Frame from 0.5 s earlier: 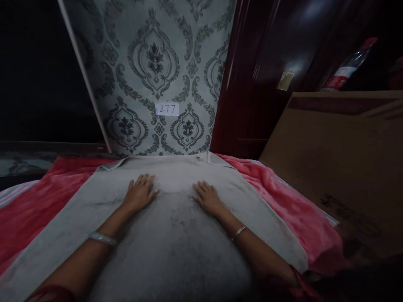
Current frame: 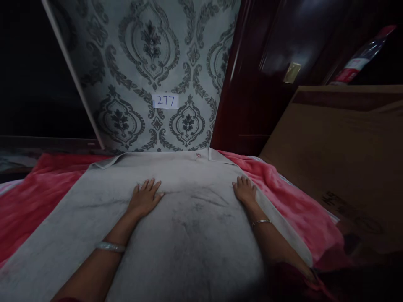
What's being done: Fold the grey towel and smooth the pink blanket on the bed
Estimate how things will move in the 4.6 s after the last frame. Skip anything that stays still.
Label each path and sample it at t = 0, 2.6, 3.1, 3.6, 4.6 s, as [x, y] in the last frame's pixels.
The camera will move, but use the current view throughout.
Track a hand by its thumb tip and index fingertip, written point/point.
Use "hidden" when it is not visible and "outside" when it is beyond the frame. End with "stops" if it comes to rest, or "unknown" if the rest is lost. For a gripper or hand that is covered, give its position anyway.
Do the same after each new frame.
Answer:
grey towel: [173, 218] [172, 228] [170, 226] [177, 229] [167, 203]
right hand: [233, 182]/[236, 177] [251, 180]/[248, 177] [252, 181]/[249, 178] unknown

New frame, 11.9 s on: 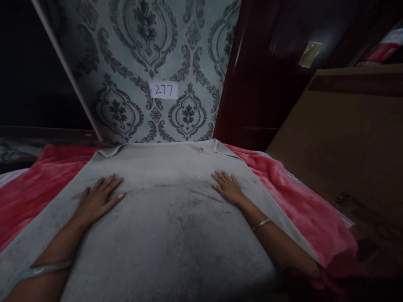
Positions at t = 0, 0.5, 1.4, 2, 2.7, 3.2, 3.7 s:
grey towel: [167, 210] [167, 210] [167, 210] [162, 213] [152, 222] stops
left hand: [120, 193]/[119, 180] [116, 192]/[113, 182] [95, 212]/[91, 198] unknown
right hand: [212, 185]/[210, 174] [214, 185]/[213, 176] [192, 204]/[191, 190] [192, 204]/[191, 190] [190, 202]/[190, 188] [196, 196]/[193, 187] [199, 195]/[194, 188]

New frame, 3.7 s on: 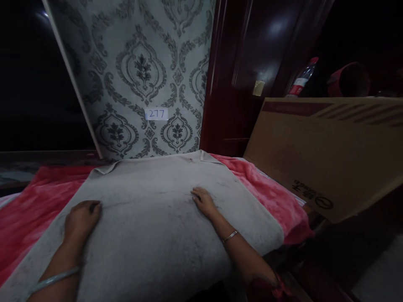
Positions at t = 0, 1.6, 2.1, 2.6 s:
grey towel: [159, 216] [166, 211] [167, 212] [167, 215]
left hand: [99, 203]/[99, 203] [83, 209]/[80, 203] [64, 208]/[63, 206] [60, 210]/[56, 207]
right hand: [193, 198]/[189, 193] [232, 182]/[234, 173] [241, 178]/[241, 176] [241, 179]/[241, 177]

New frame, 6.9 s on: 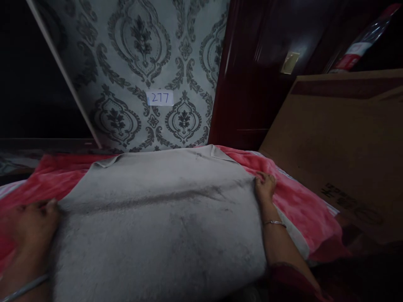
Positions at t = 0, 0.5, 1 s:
right hand: [256, 177]/[255, 174] [234, 185]/[231, 180] [238, 182]/[236, 182]

